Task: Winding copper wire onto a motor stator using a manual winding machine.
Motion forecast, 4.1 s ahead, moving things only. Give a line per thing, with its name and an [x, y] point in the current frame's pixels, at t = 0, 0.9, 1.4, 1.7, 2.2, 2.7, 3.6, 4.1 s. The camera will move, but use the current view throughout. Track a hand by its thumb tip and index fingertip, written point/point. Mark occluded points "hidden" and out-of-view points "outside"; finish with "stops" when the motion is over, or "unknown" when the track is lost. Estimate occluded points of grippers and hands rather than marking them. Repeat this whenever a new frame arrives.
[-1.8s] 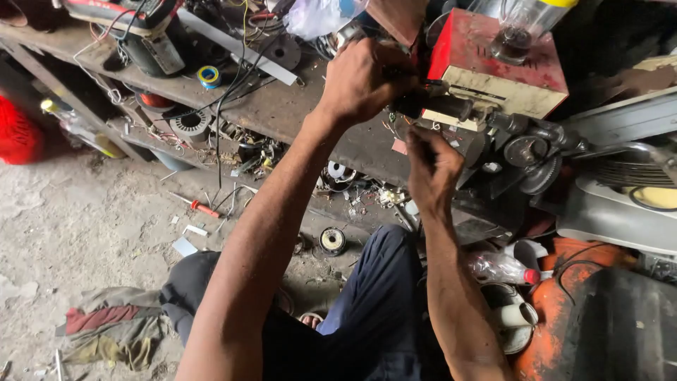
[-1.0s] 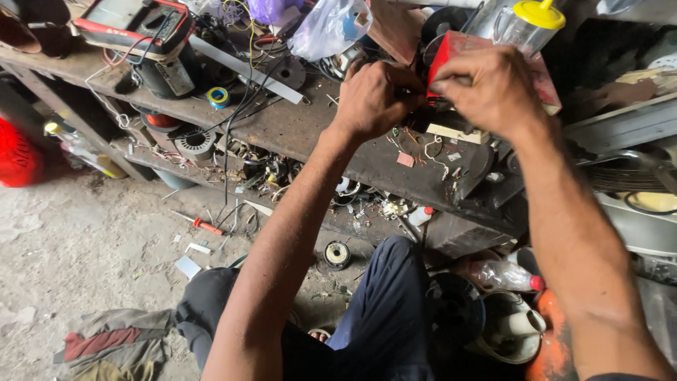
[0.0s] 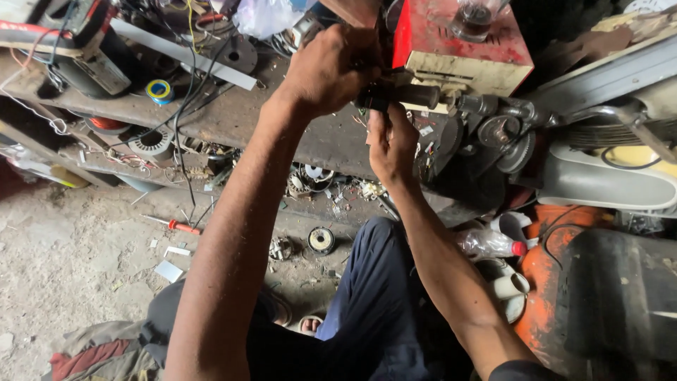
left hand: [365, 73]/[378, 65] [375, 78]/[381, 73] [382, 78]/[381, 75] [368, 73]/[383, 68] [374, 78]/[384, 70] [374, 74]/[379, 72] [377, 93]/[384, 87] [364, 86]/[382, 78]
right hand: [375, 114]/[370, 109] [399, 72]/[389, 72] [404, 55]/[406, 48] [379, 155]/[382, 126] [391, 116]/[382, 112] [386, 118]/[381, 127] [385, 52]/[381, 52] [381, 81]/[381, 76]

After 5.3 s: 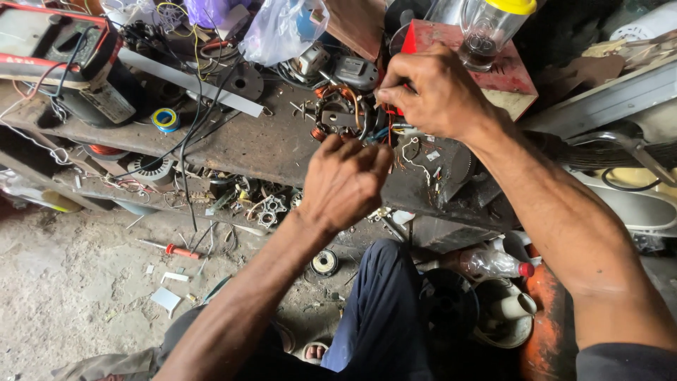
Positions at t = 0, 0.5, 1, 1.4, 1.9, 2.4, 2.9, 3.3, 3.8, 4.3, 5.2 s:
motor stator with copper coils: [343, 114] [367, 115] [356, 110] [346, 113] [346, 113] [346, 113] [363, 97] [364, 102] [381, 93] [355, 105] [355, 103]
metal crank handle of the winding machine: [645, 157] [645, 157] [645, 157] [645, 157] [645, 157] [645, 157] [660, 169] [626, 156] [634, 140] [601, 158] [592, 176]
left hand: [382, 159]/[377, 159] [373, 96]/[375, 90] [372, 112]/[370, 116] [378, 171]/[377, 134] [292, 149]/[286, 136] [274, 145]/[275, 140] [271, 148]/[271, 142] [308, 156]/[299, 123] [327, 152]/[317, 92] [343, 143]/[323, 84] [350, 137]/[327, 88]
right hand: [381, 92]/[388, 97] [416, 145]/[400, 138] [416, 100]/[424, 111] [411, 99]/[409, 80] [540, 190]/[545, 179] [550, 195]/[551, 202] [601, 224]/[596, 209] [651, 166]/[657, 148] [611, 156]/[609, 147] [582, 180]/[586, 155] [580, 192]/[578, 177]

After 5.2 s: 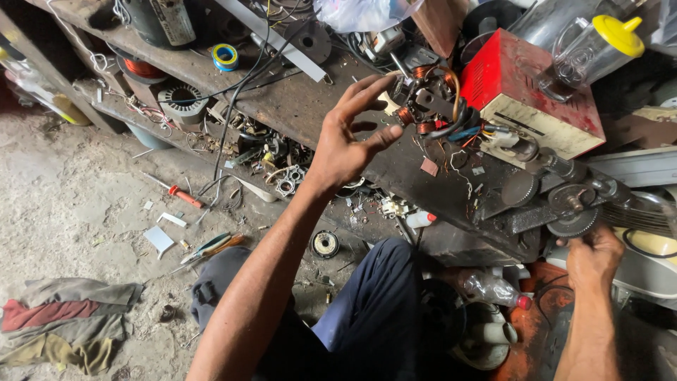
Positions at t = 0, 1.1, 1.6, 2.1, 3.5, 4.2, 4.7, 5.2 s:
motor stator with copper coils: [432, 101] [449, 102] [445, 98] [435, 109] [429, 102] [439, 114] [425, 113] [432, 111]
metal crank handle of the winding machine: [603, 224] [575, 246] [616, 255] [629, 243] [625, 241] [613, 246] [617, 249] [635, 246]
left hand: [409, 133]/[396, 77] [385, 130]/[402, 83] [383, 134]/[400, 83] [392, 128]/[402, 83] [384, 96]/[385, 68] [356, 126]/[359, 94] [401, 138]/[391, 94] [373, 121]/[398, 90]
right hand: [569, 235]/[572, 221] [574, 248]/[572, 242] [629, 270]/[634, 257] [654, 256]/[658, 250] [648, 255]/[652, 247] [656, 243]/[661, 231] [656, 250]/[661, 241] [654, 254]/[659, 250]

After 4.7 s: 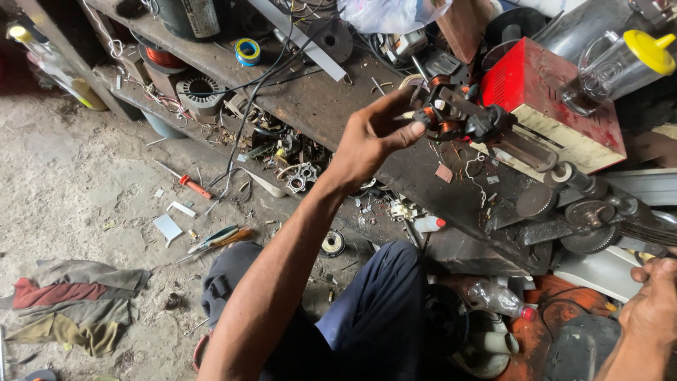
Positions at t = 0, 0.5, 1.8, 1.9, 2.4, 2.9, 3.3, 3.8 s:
metal crank handle of the winding machine: [630, 256] [649, 255] [650, 254] [651, 252] [650, 247] [658, 237] [649, 230] [637, 219]
left hand: [422, 133]/[411, 88] [393, 114]/[418, 84] [413, 50]/[463, 61] [414, 46]/[466, 59] [401, 41]/[468, 51] [414, 121]/[425, 79] [428, 124]/[419, 77] [375, 117]/[385, 92]
right hand: [666, 259]/[671, 251] [665, 263]/[670, 259] [675, 264]/outside [676, 263]/outside [674, 257]/outside [666, 248]/outside [656, 240]/[667, 235] [625, 220]/[637, 206]

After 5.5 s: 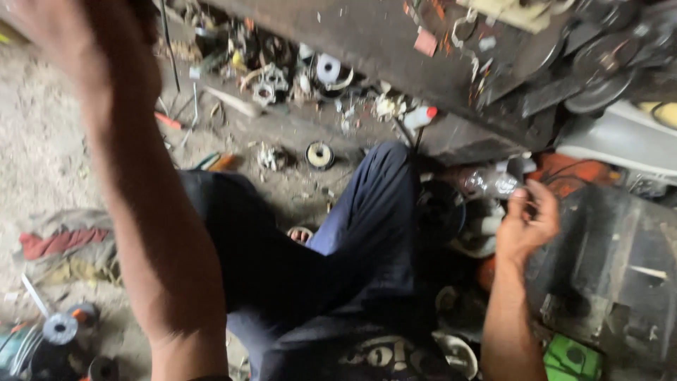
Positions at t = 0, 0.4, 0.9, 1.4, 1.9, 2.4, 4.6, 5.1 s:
slim metal wrench: hidden hidden hidden hidden hidden hidden outside [287, 266]
right hand: [517, 196]/[527, 184] [398, 221]/[400, 207] [459, 218]/[462, 204] [396, 188]/[395, 169] [374, 158]/[379, 150] [382, 142]/[382, 133] [381, 147]/[392, 131] [339, 254]/[303, 246]

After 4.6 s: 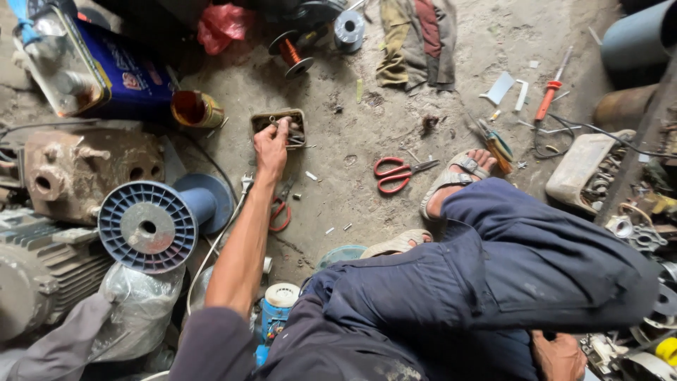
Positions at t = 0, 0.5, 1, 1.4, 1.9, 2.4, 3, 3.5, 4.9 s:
slim metal wrench: [277, 123] outside outside outside outside outside outside outside outside
left hand: [285, 124]/[293, 126] outside outside outside outside outside outside outside outside
right hand: [536, 330]/[552, 341] outside outside outside outside outside outside outside outside

